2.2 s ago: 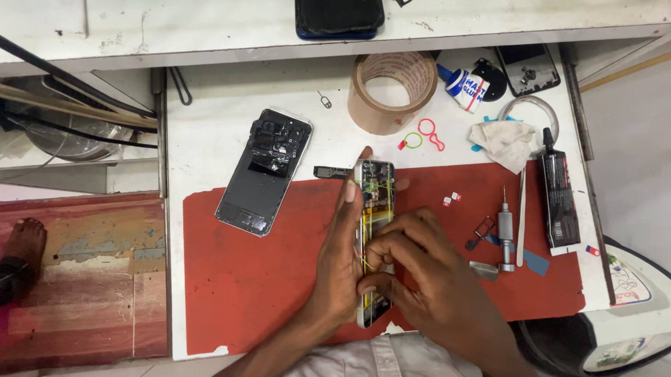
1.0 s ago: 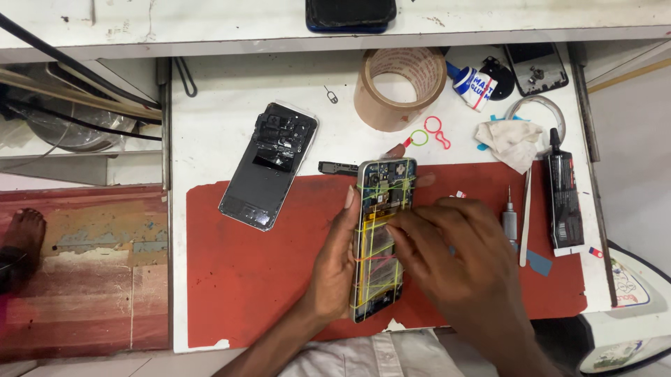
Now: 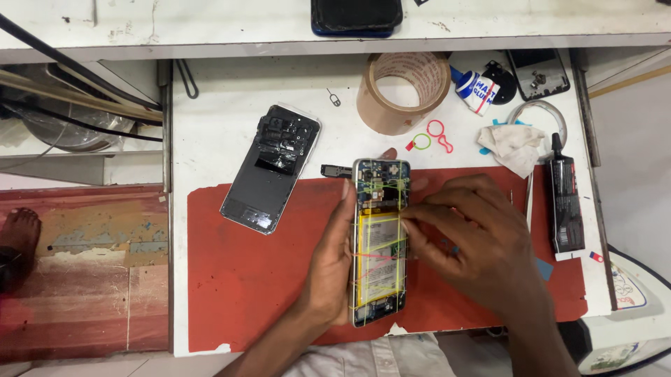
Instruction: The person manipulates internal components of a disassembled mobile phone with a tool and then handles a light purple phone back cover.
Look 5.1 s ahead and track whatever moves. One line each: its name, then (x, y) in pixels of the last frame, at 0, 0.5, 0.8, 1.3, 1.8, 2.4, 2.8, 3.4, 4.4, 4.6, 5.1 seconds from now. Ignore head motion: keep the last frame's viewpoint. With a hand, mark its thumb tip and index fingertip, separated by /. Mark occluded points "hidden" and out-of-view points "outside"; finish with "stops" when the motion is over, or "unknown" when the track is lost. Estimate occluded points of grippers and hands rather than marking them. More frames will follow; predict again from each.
opened smartphone wrapped in rubber bands: (380, 241) (385, 243) (385, 253) (377, 240) (380, 245) (388, 235) (402, 237) (378, 233) (401, 226) (401, 224) (397, 220)
metal tweezers: (529, 213) (529, 213) (529, 213) (529, 213) (529, 213) (529, 213) (529, 213) (529, 213) (441, 270) (431, 275) (424, 281)
left hand: (343, 193)/(393, 169) (358, 191)/(400, 181) (342, 194)/(391, 176) (324, 183)/(379, 142) (338, 189)/(385, 154) (336, 170)/(405, 135) (344, 189)/(401, 179) (331, 173)/(391, 146) (349, 163)/(417, 125) (344, 164)/(421, 127) (347, 166)/(412, 119)
right hand: (409, 226)/(412, 207) (417, 222)/(415, 210) (417, 259)/(409, 243) (377, 283)/(384, 240) (373, 299)/(379, 250) (367, 298)/(389, 247) (370, 294)/(392, 251) (551, 208)/(566, 203) (426, 269)/(441, 250) (410, 274)/(422, 252) (408, 288)/(413, 266)

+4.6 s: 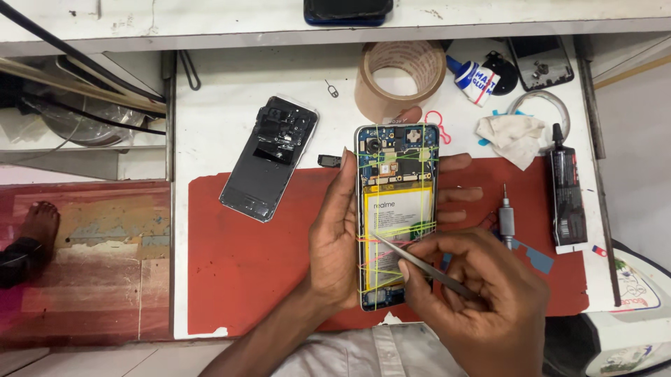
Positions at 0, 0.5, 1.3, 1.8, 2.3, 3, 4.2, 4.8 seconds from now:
opened smartphone wrapped in rubber bands: (397, 216) (393, 212) (372, 203) (378, 207) (381, 208) (365, 199) (371, 207) (375, 211)
metal tweezers: (428, 268) (422, 275) (391, 257) (410, 258) (411, 259) (404, 267) (414, 260) (413, 258)
left hand: (340, 155)/(418, 119) (342, 157)/(409, 112) (309, 160)/(365, 109) (323, 161)/(382, 114) (330, 160)/(387, 116) (312, 171)/(356, 119) (316, 170)/(363, 117) (319, 171)/(371, 121)
right hand: (408, 267)/(420, 245) (406, 281)/(412, 261) (385, 265)/(394, 245) (406, 267)/(406, 238) (395, 262)/(402, 240) (388, 270)/(391, 247) (388, 261)/(395, 241) (386, 260)/(389, 234)

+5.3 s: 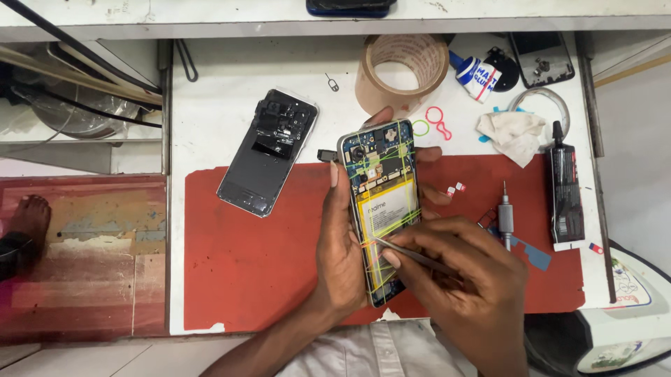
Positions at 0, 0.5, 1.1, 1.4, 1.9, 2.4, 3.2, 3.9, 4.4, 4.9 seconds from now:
opened smartphone wrapped in rubber bands: (384, 210) (383, 212) (387, 208) (390, 212) (397, 213) (394, 213) (376, 204) (379, 207) (374, 208) (363, 206)
metal tweezers: (421, 259) (421, 267) (419, 265) (410, 268) (421, 276) (423, 276) (405, 276) (418, 278) (414, 270) (403, 270)
left hand: (324, 167)/(381, 118) (331, 170)/(382, 121) (327, 173)/(382, 126) (332, 172)/(387, 123) (331, 172)/(394, 122) (327, 173)/(389, 120) (312, 186)/(357, 124) (313, 191)/(360, 124) (311, 192)/(353, 130) (294, 193)/(368, 151)
right hand: (393, 256)/(402, 234) (397, 264)/(403, 240) (393, 262)/(397, 242) (392, 271)/(395, 244) (394, 274)/(401, 248) (400, 271)/(405, 248) (389, 272)/(393, 242) (392, 275)/(398, 248) (388, 268)/(388, 244) (378, 268)/(385, 244)

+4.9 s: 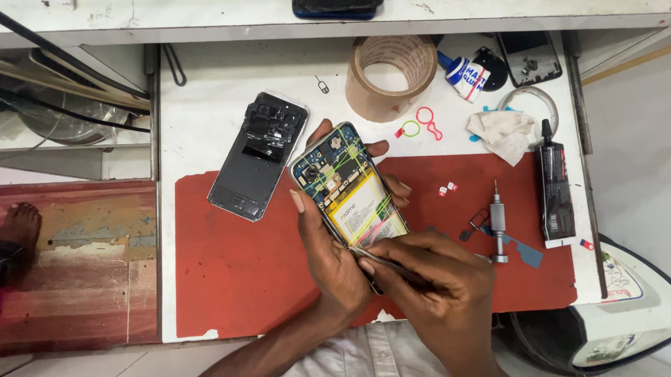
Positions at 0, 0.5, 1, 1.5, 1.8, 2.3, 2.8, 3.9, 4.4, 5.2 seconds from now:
opened smartphone wrapped in rubber bands: (355, 205) (361, 208) (374, 213) (380, 215) (375, 215) (372, 221) (375, 221) (374, 222) (379, 224) (381, 227)
metal tweezers: (396, 268) (410, 252) (417, 247) (426, 241) (426, 233) (403, 259) (394, 259) (389, 253) (394, 253) (396, 254)
left hand: (286, 193)/(360, 150) (307, 188)/(340, 126) (356, 204)/(359, 132) (364, 210)/(372, 144) (350, 193)/(368, 140) (313, 163)/(378, 133) (319, 164)/(382, 132) (324, 166)/(383, 137) (332, 169)/(393, 144) (335, 168)/(394, 147)
right hand: (372, 267)/(378, 243) (389, 257)/(403, 225) (377, 248)/(417, 172) (380, 251)/(422, 162) (370, 247)/(416, 162) (381, 249)/(383, 227) (372, 254)/(377, 233) (367, 250)/(375, 231) (374, 250)/(378, 231) (380, 248)/(385, 233)

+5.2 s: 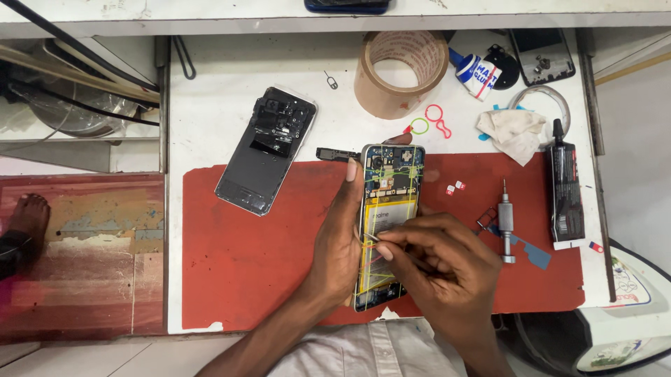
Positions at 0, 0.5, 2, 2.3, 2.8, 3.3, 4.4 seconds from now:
opened smartphone wrapped in rubber bands: (387, 225) (382, 223) (389, 227) (391, 229) (384, 223) (386, 219) (408, 239)
metal tweezers: (402, 252) (402, 253) (407, 246) (408, 245) (408, 232) (428, 234) hidden
left hand: (342, 164)/(402, 143) (334, 165)/(392, 140) (347, 168)/(408, 148) (351, 168)/(411, 153) (345, 166)/(399, 146) (338, 158)/(402, 137) (356, 176)/(416, 163)
right hand: (386, 246)/(391, 231) (385, 246)/(389, 231) (388, 239)/(392, 223) (386, 239)/(393, 220) (381, 234)/(391, 218) (400, 232)/(415, 221) (445, 226)/(457, 190)

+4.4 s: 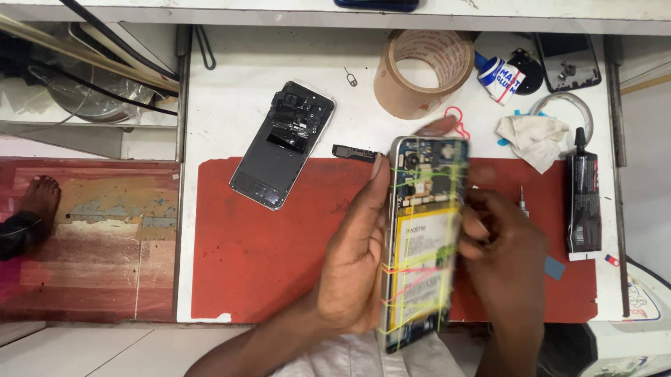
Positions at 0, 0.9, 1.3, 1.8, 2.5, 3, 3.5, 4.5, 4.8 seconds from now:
opened smartphone wrapped in rubber bands: (423, 241) (404, 224) (408, 223) (420, 214) (422, 214) (420, 212) (408, 203) (398, 217) (397, 217)
metal tweezers: hidden (465, 253) (464, 241) (474, 216) (481, 214) (483, 217) (465, 225) (439, 225) (440, 225)
left hand: (373, 174)/(434, 164) (414, 189)/(413, 132) (419, 185)/(412, 138) (462, 276)/(421, 122) (453, 263)/(407, 120) (447, 261)/(412, 127) (434, 219)/(383, 114) (408, 224)/(380, 127) (406, 221)/(378, 129)
right hand: (457, 229)/(471, 193) (416, 238)/(428, 213) (423, 238)/(430, 212) (454, 224)/(452, 196) (463, 224)/(458, 198) (462, 219)/(458, 197) (471, 215)/(446, 192) (415, 245)/(420, 206) (417, 245)/(422, 208)

